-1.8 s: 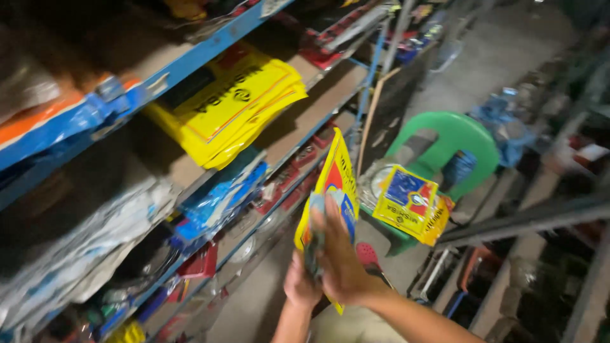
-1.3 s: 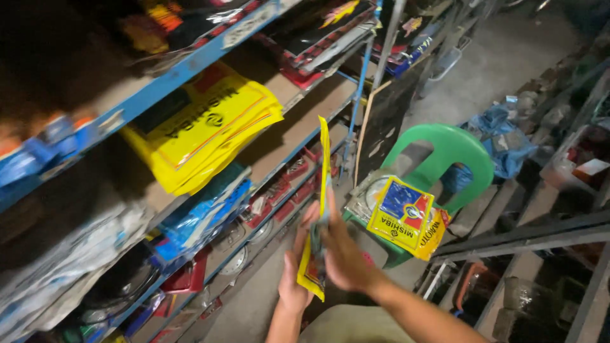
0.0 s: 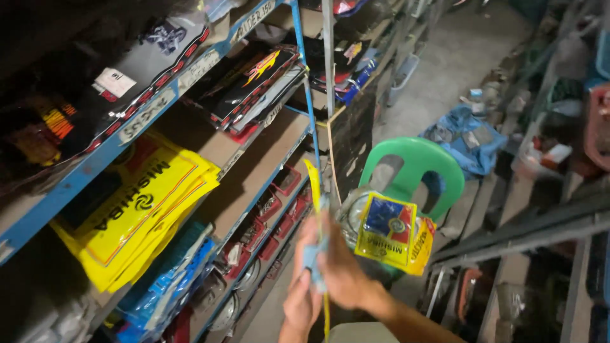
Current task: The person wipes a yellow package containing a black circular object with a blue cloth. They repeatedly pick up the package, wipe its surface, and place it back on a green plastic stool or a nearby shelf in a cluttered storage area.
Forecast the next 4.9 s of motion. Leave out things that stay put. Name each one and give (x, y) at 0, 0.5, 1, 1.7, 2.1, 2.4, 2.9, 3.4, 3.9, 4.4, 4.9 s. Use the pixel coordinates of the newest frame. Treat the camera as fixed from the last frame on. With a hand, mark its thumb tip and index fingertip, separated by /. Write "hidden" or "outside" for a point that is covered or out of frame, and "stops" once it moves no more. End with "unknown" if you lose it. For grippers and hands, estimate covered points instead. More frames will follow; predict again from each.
yellow Mishiba package with black cable: (321, 243) (300, 302) (342, 310) (376, 192) (366, 201) (345, 221) (298, 270) (309, 276) (337, 259) (410, 200) (411, 185)
light blue cloth: (316, 255) (300, 315) (349, 325) (370, 232) (375, 197) (353, 215) (283, 295) (293, 309) (349, 253) (405, 209) (407, 204)
left hand: (311, 276)/(318, 225) outside/(302, 299) (319, 340)/(340, 301) (365, 223)/(369, 186) (364, 222)/(361, 184) (341, 236)/(346, 196) (274, 295)/(285, 252) (274, 306)/(290, 285) (307, 279)/(342, 257) (403, 233)/(411, 201) (405, 228)/(403, 186)
right hand: (321, 258)/(317, 222) (306, 331)/(308, 290) (320, 332)/(335, 290) (367, 242)/(372, 202) (361, 220)/(375, 176) (345, 237)/(353, 191) (269, 319)/(281, 271) outside/(290, 306) (341, 264)/(355, 229) (382, 245)/(391, 217) (394, 206)/(409, 174)

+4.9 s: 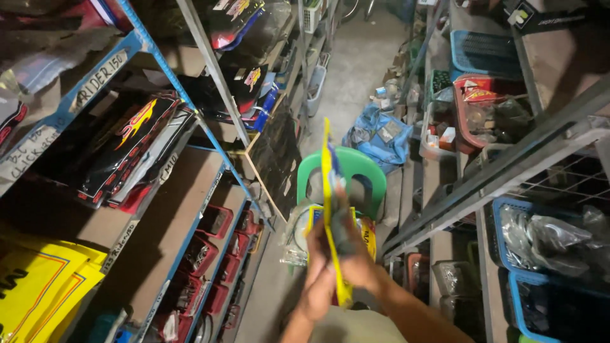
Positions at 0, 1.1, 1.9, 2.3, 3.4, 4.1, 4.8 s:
yellow Mishiba package with black cable: (334, 214) outside (296, 257) (327, 179) (271, 264) (280, 332) (307, 218)
light blue cloth: (341, 227) outside (303, 290) (323, 234) (256, 336) outside (301, 232)
left hand: (336, 267)/(328, 215) outside (293, 309)/(297, 250) (312, 236)/(308, 197) (254, 300)/(258, 265) outside/(278, 330) (279, 234)/(294, 209)
right hand: (329, 233)/(336, 194) outside/(272, 337) (292, 309)/(308, 260) (318, 239)/(322, 196) outside/(253, 297) outside/(283, 305) (292, 244)/(302, 202)

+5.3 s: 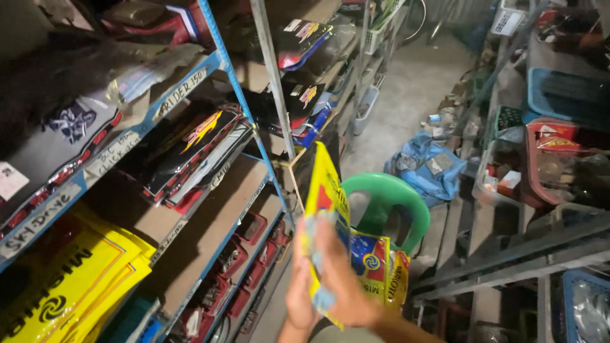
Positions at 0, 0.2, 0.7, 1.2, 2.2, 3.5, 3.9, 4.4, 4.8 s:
yellow Mishiba package with black cable: (326, 224) (306, 223) (285, 285) outside (393, 292) (299, 325) outside (309, 313) (338, 243)
light blue cloth: (319, 257) (302, 276) (266, 333) outside (396, 300) outside outside (323, 266) (362, 213)
left hand: (308, 262)/(309, 224) (292, 272)/(296, 233) (250, 327)/(269, 295) outside (380, 327)/(398, 277) outside/(273, 317) outside outside/(291, 299) (322, 294)/(326, 248)
right hand: (314, 271)/(317, 229) (303, 285)/(301, 245) outside/(272, 303) outside (371, 301)/(388, 276) outside/(280, 325) outside/(276, 333) (310, 298)/(311, 265) (361, 218)/(365, 187)

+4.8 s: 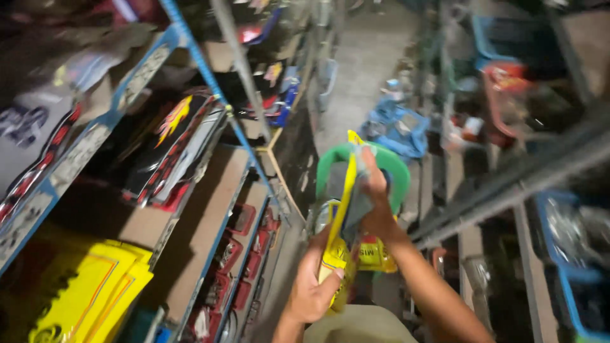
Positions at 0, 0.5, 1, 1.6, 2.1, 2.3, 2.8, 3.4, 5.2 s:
yellow Mishiba package with black cable: (344, 219) (296, 245) outside outside outside outside outside outside outside
light blue cloth: (360, 186) (287, 175) outside outside outside (195, 338) outside outside outside
left hand: (337, 273)/(332, 227) (308, 310)/(289, 271) outside outside outside outside outside outside outside
right hand: (360, 190)/(358, 159) (296, 171)/(278, 159) (234, 323)/(236, 306) outside outside (199, 325)/(214, 325) outside/(260, 337) outside outside

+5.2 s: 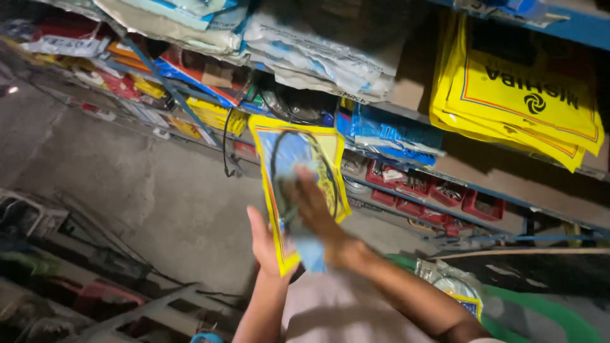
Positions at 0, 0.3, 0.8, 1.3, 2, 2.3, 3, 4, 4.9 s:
yellow Mishiba package with black cable: (299, 189) (298, 195) (268, 210) (253, 237) (203, 247) (210, 253) (202, 240) (225, 245) (202, 262)
light blue cloth: (301, 221) (310, 218) (293, 261) (279, 279) (232, 271) (215, 275) (202, 308) (166, 227) (184, 256)
left hand: (248, 209)/(275, 225) (254, 231)/(288, 203) (248, 255)/(258, 230) (258, 281)/(253, 253) (216, 286)/(184, 282) (202, 298)/(199, 271) (208, 285)/(181, 281) (225, 315)/(196, 282) (148, 246)/(161, 265)
right hand: (287, 225)/(286, 182) (303, 209)/(285, 181) (286, 254)/(262, 229) (273, 285)/(247, 255) (211, 267)/(189, 241) (206, 294)/(176, 247) (203, 307)/(159, 284) (168, 233)/(143, 196) (168, 253)/(177, 232)

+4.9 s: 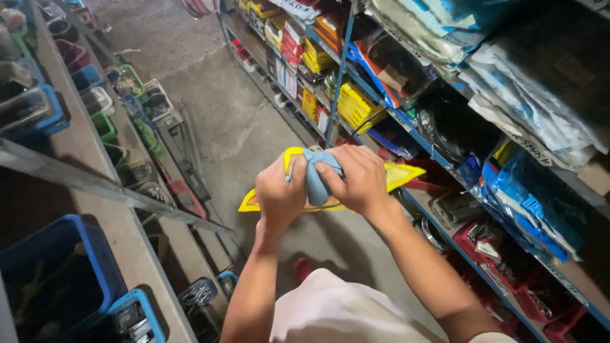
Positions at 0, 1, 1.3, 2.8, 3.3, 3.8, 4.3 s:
yellow Mishiba package with black cable: (329, 189) (307, 191) (281, 194) (307, 185) (357, 196) (433, 202) (480, 256)
light blue cloth: (321, 175) (302, 182) (326, 183) (315, 151) (398, 154) (433, 229) (488, 255)
left hand: (304, 154)/(298, 174) (262, 162)/(261, 172) (219, 163)/(224, 179) (260, 162)/(268, 181) (326, 173)/(326, 196) (381, 227)/(424, 210) (460, 281)/(469, 239)
right hand: (316, 165)/(325, 157) (310, 174)/(312, 163) (333, 175)/(340, 170) (328, 173)/(322, 153) (386, 172)/(390, 148) (439, 281)/(431, 228) (454, 299)/(475, 261)

